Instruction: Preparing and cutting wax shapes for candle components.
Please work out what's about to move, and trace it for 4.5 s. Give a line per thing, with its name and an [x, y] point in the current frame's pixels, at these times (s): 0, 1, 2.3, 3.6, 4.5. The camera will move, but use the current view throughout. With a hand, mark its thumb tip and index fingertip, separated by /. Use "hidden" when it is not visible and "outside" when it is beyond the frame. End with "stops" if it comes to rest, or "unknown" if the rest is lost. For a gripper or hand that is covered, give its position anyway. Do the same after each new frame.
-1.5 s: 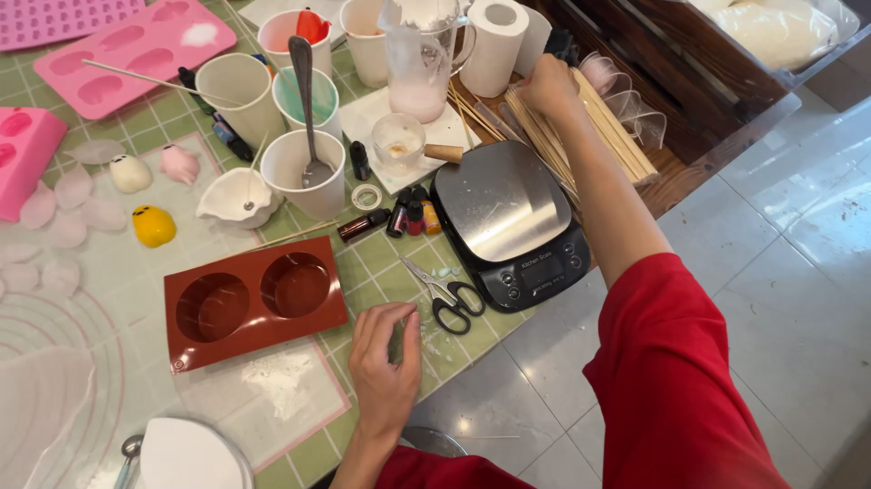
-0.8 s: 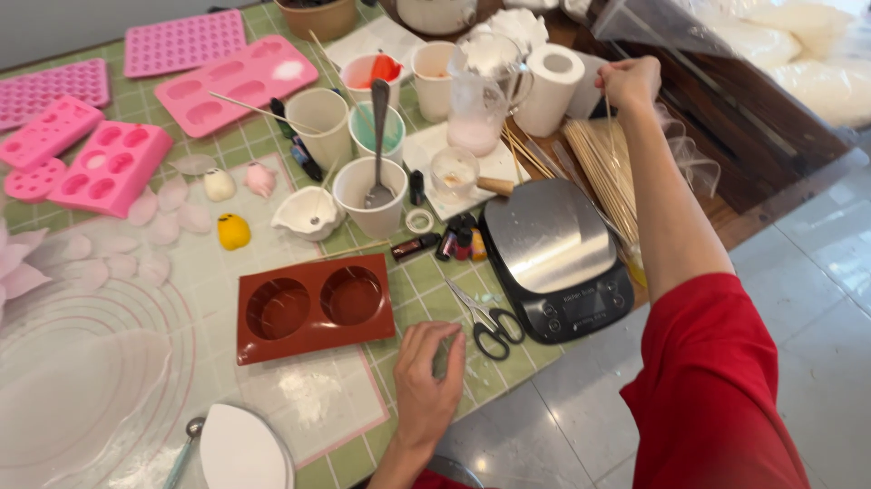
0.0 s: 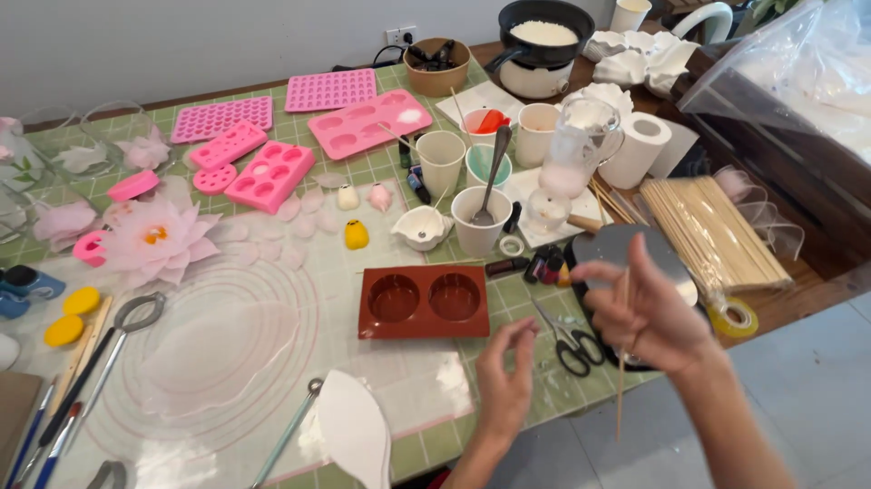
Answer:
round yellow wax piece: [64, 330] [64, 330] [64, 330] [64, 330] [31, 312]
thin wooden skewer: [622, 350] [533, 462] [451, 391] stops
left hand: [529, 334]/[534, 321] [520, 422]/[512, 402] [104, 485]/[77, 476] [38, 362]/outside [64, 311]/outside
right hand: [641, 238]/[576, 277] [564, 344]/[500, 371] [412, 384]/[407, 371] stops

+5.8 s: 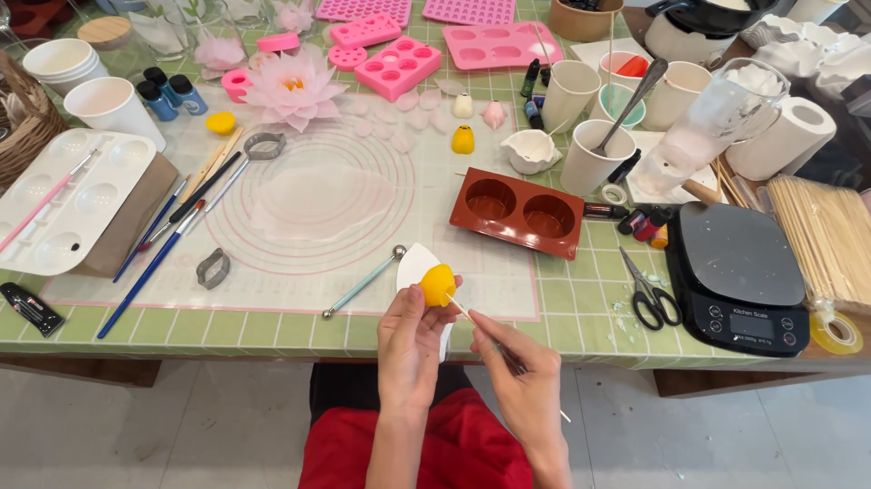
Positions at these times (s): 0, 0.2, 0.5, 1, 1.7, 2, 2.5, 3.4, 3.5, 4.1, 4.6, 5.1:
round yellow wax piece: [437, 285] [442, 290] [458, 300] [494, 333] [481, 309] [485, 319] [496, 314] [507, 299] [503, 297] [495, 301] [505, 314] [516, 329]
thin wooden skewer: [506, 357] [510, 361] [504, 347] [502, 344] [500, 338] hidden hidden hidden hidden [582, 334] [584, 339] hidden
left hand: [410, 289]/[436, 281] [418, 297]/[437, 288] [460, 316]/[446, 282] [507, 368]/[497, 306] [494, 338]/[481, 294] [501, 334]/[496, 293] [513, 331]/[509, 293] [519, 326]/[508, 273] [519, 316]/[508, 270] [513, 290]/[504, 307] [499, 289]/[498, 312] [555, 327]/[555, 303]
right hand: [479, 338]/[475, 311] [479, 340]/[476, 315] [490, 343]/[484, 320] [516, 351]/[505, 347] [505, 341]/[499, 327] [505, 348]/[507, 332] [514, 342]/[511, 329] [516, 333]/[509, 318] [515, 333]/[509, 317] [548, 328]/[545, 318] [540, 332]/[535, 321] [535, 352]/[521, 355]

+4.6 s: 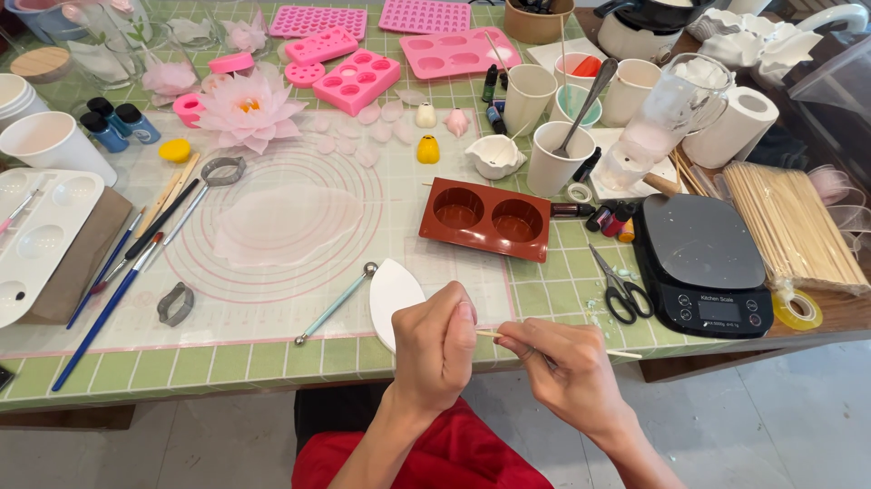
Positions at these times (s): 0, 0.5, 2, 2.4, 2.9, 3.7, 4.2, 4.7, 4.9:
round yellow wax piece: [470, 327] [480, 343] [512, 344] [518, 318] [501, 314] [556, 232] [422, 311] [458, 333] [465, 366]
thin wooden skewer: [551, 344] hidden [529, 360] [545, 344] [568, 330] [496, 278] [366, 333] [381, 357] [388, 377]
left hand: [462, 303]/[464, 325] [516, 338]/[516, 314] [547, 336]/[546, 319] [534, 321]/[537, 305] [483, 313]/[469, 313] [487, 310]/[486, 301] [378, 333]/[381, 326] [386, 353]/[376, 345] [387, 371]/[380, 364]
right hand: [508, 340]/[503, 330] [508, 359]/[495, 363] [515, 359]/[504, 356] [529, 338]/[517, 342] [544, 331]/[532, 331] [501, 266]/[483, 273] [391, 379]/[375, 214] [426, 370]/[390, 314] [415, 381]/[415, 374]

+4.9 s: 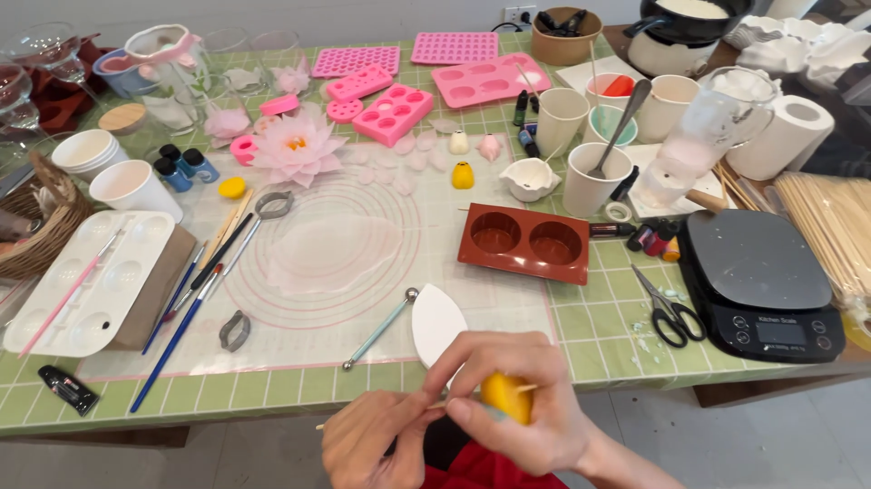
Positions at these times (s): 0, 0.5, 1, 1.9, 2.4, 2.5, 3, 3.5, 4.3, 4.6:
round yellow wax piece: [506, 397] [498, 384] [493, 374] [475, 299] [228, 134] [182, 135] [200, 197] [190, 204] hidden hidden
thin wooden skewer: [429, 406] [435, 386] [435, 383] [451, 337] [231, 211] [197, 198] [211, 233] hidden hidden hidden
left hand: [428, 399]/[422, 393] [430, 377]/[429, 377] [433, 375]/[432, 375] [440, 334]/[462, 361] [227, 200]/[254, 221] [187, 191]/[201, 200] [202, 223]/[204, 223] [201, 220]/[204, 220] unknown
right hand: [458, 412]/[457, 404] [457, 383]/[474, 394] [454, 373]/[467, 387] [457, 344]/[447, 281] [426, 240]/[417, 233] [428, 234]/[420, 219] [426, 264]/[418, 248] [422, 274]/[417, 253] [425, 265]/[421, 248] [587, 201]/[592, 176]

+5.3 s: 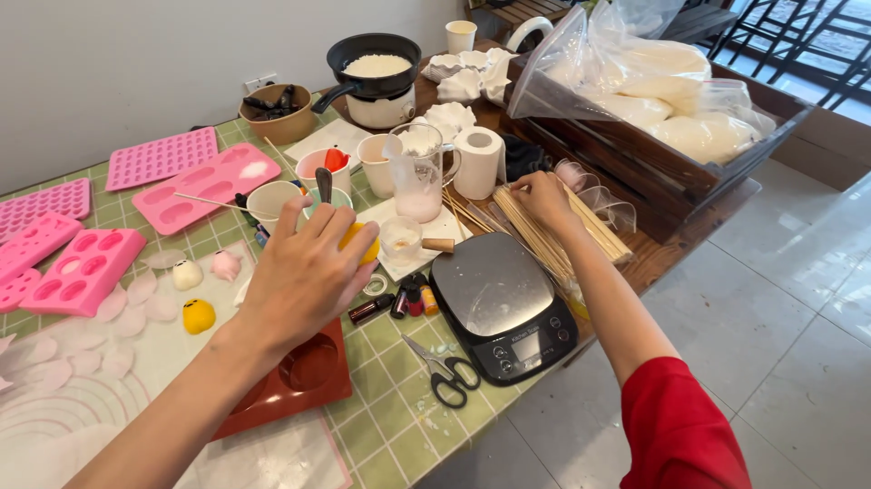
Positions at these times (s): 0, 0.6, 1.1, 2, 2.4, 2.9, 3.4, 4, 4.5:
round yellow wax piece: [361, 243] [360, 234] [305, 254] outside outside outside outside outside outside
thin wooden skewer: hidden hidden [549, 49] outside outside outside outside outside outside
left hand: [369, 269]/[365, 232] [370, 263]/[363, 230] [339, 269]/[322, 222] outside outside outside outside outside outside
right hand: [514, 194]/[512, 188] [510, 181]/[512, 178] [549, 24]/[543, 31] outside outside outside outside outside outside

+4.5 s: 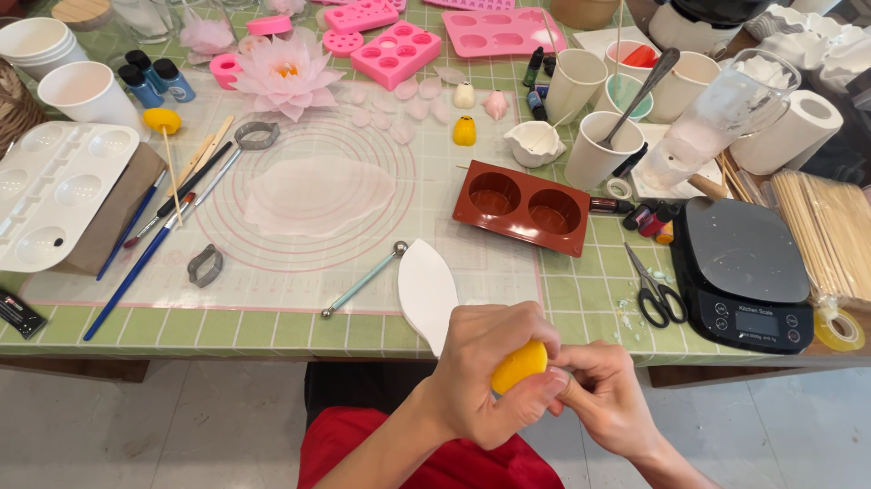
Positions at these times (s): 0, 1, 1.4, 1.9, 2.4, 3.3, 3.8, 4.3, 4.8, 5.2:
round yellow wax piece: [520, 367] [527, 295] [549, 258] [552, 246] [558, 255] [563, 252] [557, 238] [563, 239] [734, 232] [369, 87]
thin wooden skewer: [572, 369] [542, 332] [547, 308] [551, 281] [552, 290] [555, 286] [537, 274] [541, 274] [665, 265] [322, 174]
left hand: [558, 380]/[543, 358] [514, 296]/[538, 257] [565, 265]/[556, 228] [566, 255]/[561, 222] [571, 263]/[565, 236] [576, 260]/[572, 234] [552, 231]/[570, 219] [582, 225]/[567, 215] [602, 322]/[604, 310] [319, 190]/[343, 197]
right hand: [546, 376]/[532, 372] [546, 331]/[531, 334] [543, 295]/[528, 293] [531, 282]/[522, 289] [535, 288]/[529, 276] [542, 286]/[531, 297] [544, 274]/[527, 285] [544, 270]/[533, 284] [660, 270]/[650, 258] [469, 246]/[465, 237]

